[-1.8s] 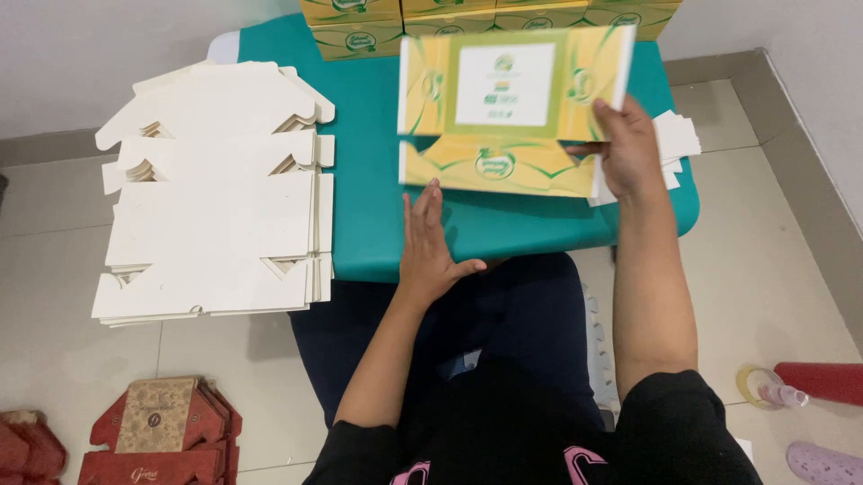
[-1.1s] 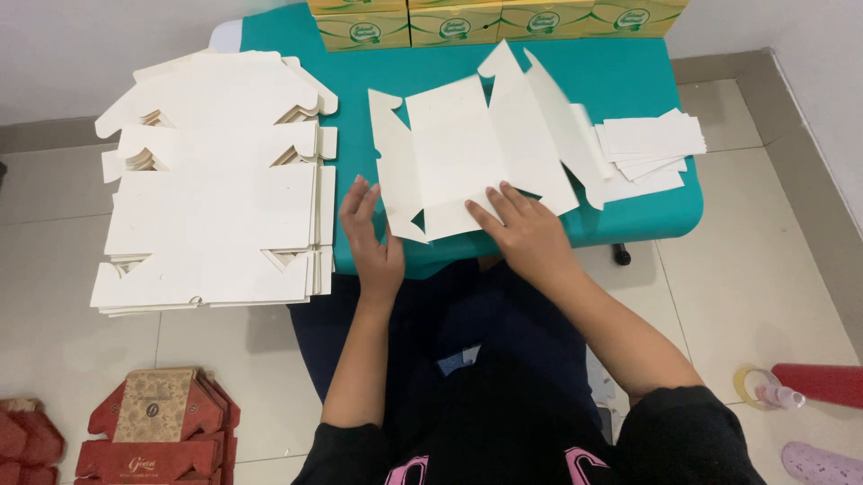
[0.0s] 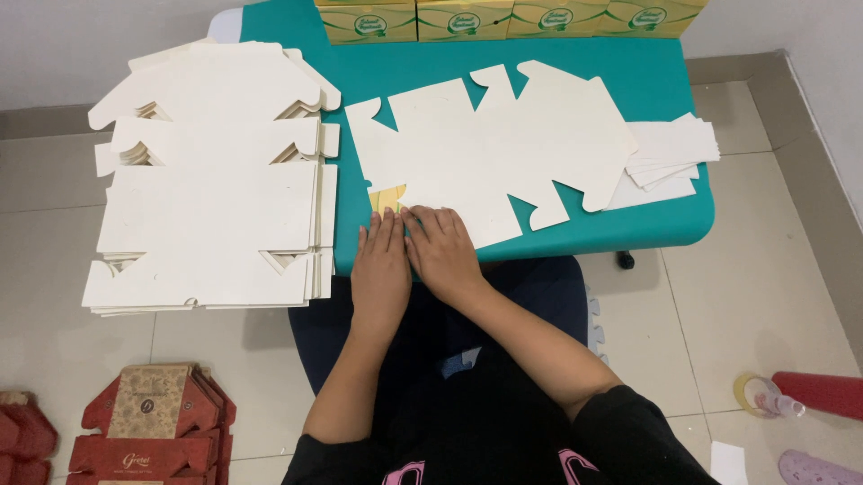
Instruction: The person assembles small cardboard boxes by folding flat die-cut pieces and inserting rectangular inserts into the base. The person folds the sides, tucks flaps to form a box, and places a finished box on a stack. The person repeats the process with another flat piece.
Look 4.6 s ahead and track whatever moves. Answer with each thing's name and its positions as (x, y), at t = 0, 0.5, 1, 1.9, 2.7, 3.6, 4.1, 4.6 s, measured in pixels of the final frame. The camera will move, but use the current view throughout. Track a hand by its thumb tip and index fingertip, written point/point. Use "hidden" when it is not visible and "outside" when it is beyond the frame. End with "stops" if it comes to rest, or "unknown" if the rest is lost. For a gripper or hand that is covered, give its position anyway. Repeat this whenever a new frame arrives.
left hand: (403, 244)/(400, 216) (402, 244)/(402, 217) (406, 252)/(417, 215) (434, 243)/(424, 212) (436, 247)/(426, 216) (488, 277)/(496, 213) (489, 270)/(499, 211) (493, 271)/(497, 211)
right hand: (405, 237)/(403, 212) (406, 232)/(406, 215) (435, 263)/(433, 226) (451, 218)/(452, 207) (478, 208)/(475, 192) (528, 248)/(522, 207) (519, 200)/(521, 193) (516, 217)/(517, 209)

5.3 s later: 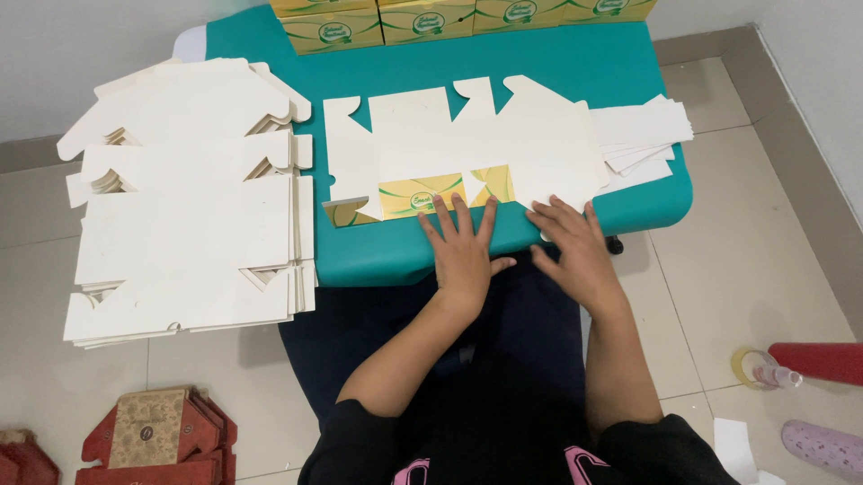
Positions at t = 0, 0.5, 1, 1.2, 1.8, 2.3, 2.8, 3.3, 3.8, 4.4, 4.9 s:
yellow and white die-cut cardboard box: (461, 148) (462, 148) (459, 146) (461, 146) (464, 145) (457, 146) (455, 146) (454, 146) (455, 164) (459, 174) (468, 162)
left hand: (513, 265)/(492, 199) (538, 274)/(517, 195) (534, 268)/(523, 197) (533, 267)/(525, 198) (530, 257)/(521, 199) (531, 258)/(522, 198) (532, 259)/(522, 198) (537, 209)/(519, 179) (500, 215)/(490, 216) (366, 235)/(340, 213) (369, 239)/(344, 193)
right hand: (531, 250)/(526, 215) (555, 187)/(563, 178) (552, 201)/(548, 192) (561, 200)/(559, 191) (588, 199)/(582, 193) (587, 185)/(589, 165) (570, 137)/(576, 119) (593, 152)/(587, 124) (662, 167)/(682, 107) (550, 161)/(546, 173) (520, 214)/(499, 187)

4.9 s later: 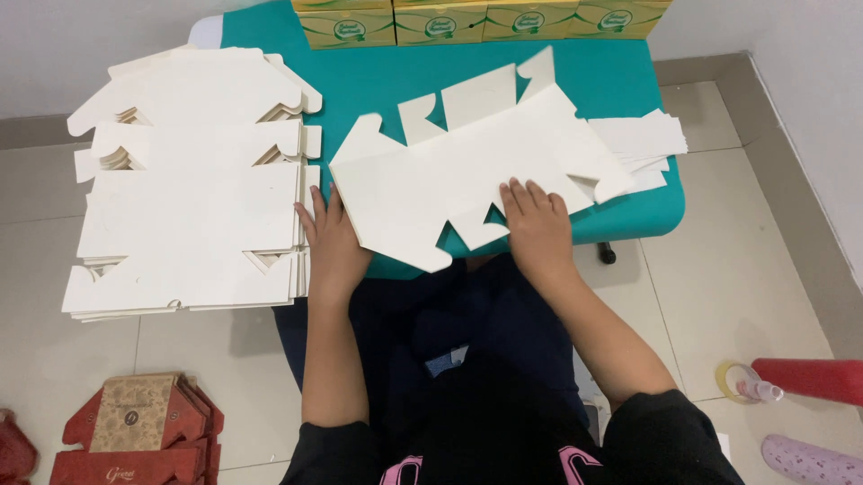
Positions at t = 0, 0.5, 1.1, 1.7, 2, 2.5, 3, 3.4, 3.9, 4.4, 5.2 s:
left hand: (375, 230)/(352, 184) (377, 237)/(347, 192) (364, 205)/(349, 185) (403, 227)/(377, 201) (415, 238)/(394, 206) (413, 236)/(390, 206) (428, 237)/(429, 203) (441, 236)/(437, 199) (440, 237)/(439, 203) (442, 237)/(439, 203) (470, 238)/(484, 198)
right hand: (523, 215)/(503, 188) (456, 265)/(456, 200) (411, 192)/(417, 163) (429, 221)/(421, 206) (418, 234)/(413, 205) (426, 232)/(421, 211) (459, 234)/(453, 205) (457, 194)/(475, 163) (446, 215)/(446, 205) (448, 213)/(446, 205) (482, 248)/(474, 222)

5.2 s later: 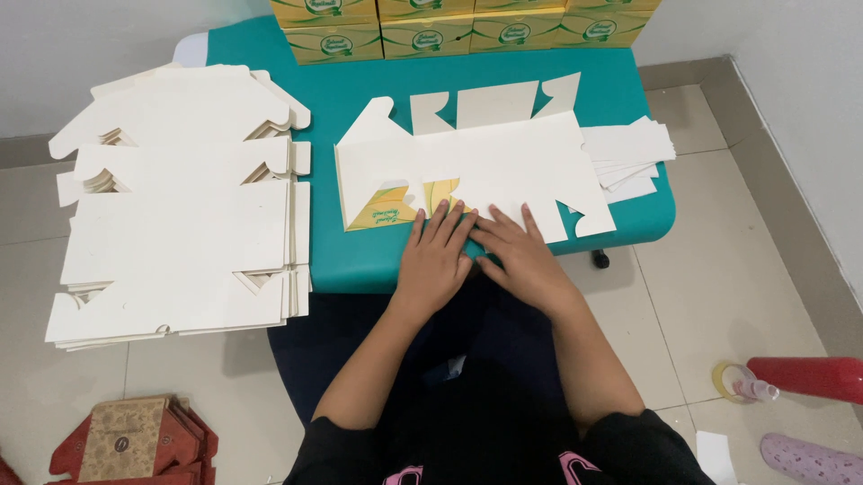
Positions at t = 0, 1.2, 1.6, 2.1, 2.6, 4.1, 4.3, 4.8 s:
left hand: (463, 251)/(475, 210) (475, 253)/(472, 218) (475, 252)/(472, 219) (477, 256)/(471, 219) (533, 270)/(541, 211) (546, 264)/(545, 216) (545, 264)/(545, 215) (563, 231)/(542, 180)
right hand: (475, 261)/(466, 235) (488, 230)/(480, 219) (511, 227)/(504, 216) (541, 229)/(531, 217) (536, 236)/(532, 223) (581, 199)/(590, 184) (568, 200)/(590, 183) (570, 202)/(588, 187)

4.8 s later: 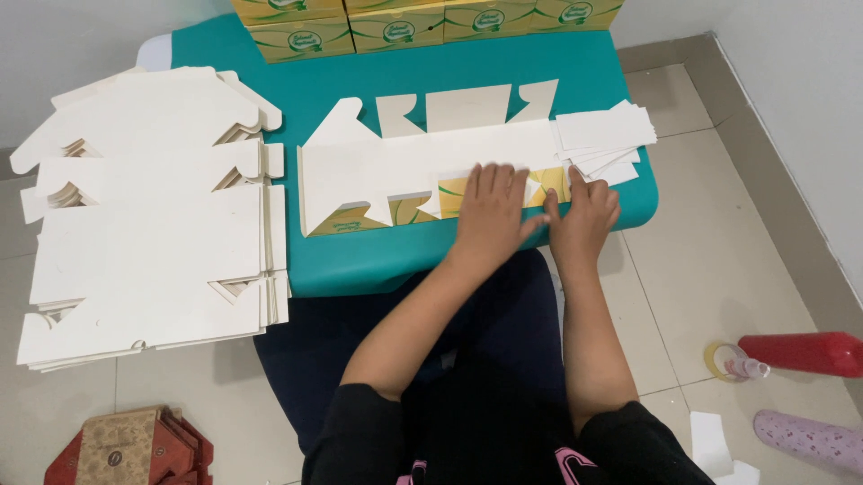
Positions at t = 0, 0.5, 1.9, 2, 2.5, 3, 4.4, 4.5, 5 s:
yellow and white die-cut cardboard box: (434, 159) (432, 160) (429, 157) (428, 158) (425, 159) (427, 158) (410, 152) stops
left hand: (548, 222)/(523, 171) (522, 136)/(487, 98) (477, 204)/(488, 184) (474, 203)/(486, 186) (474, 199)/(486, 183) (475, 203)/(486, 183) (420, 200)/(417, 203) (426, 196)/(422, 201) (427, 195)/(425, 200)
right hand: (554, 192)/(571, 175) (569, 199)/(571, 184) (523, 190)/(510, 174) (526, 188)/(513, 171) (508, 193)/(497, 175) (525, 187)/(511, 169) (469, 191)/(470, 185) stops

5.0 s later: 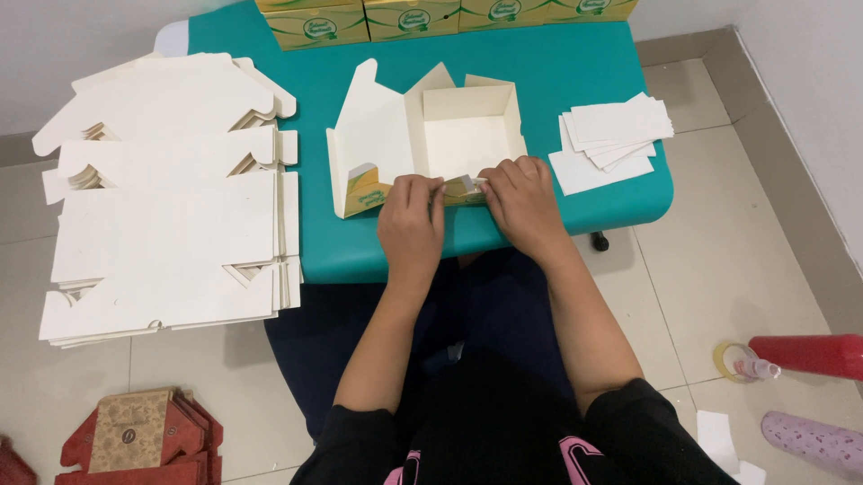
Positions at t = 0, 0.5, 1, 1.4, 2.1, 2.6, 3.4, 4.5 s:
yellow and white die-cut cardboard box: (429, 140) (434, 139) (426, 128) (422, 122) (466, 106) (465, 108) (463, 107) (443, 108)
left hand: (440, 184)/(438, 189) (457, 184)/(456, 187) (411, 180)/(418, 176) (472, 229)/(453, 170) (434, 183)/(433, 177) (438, 175)/(432, 171) (428, 173)/(419, 170) (395, 172)/(392, 147)
right hand: (481, 182)/(483, 177) (483, 184)/(482, 180) (542, 140)/(531, 122) (485, 203)/(462, 196) (472, 171)/(465, 158) (467, 162)/(462, 149) (451, 170)/(435, 151) (441, 192)/(463, 164)

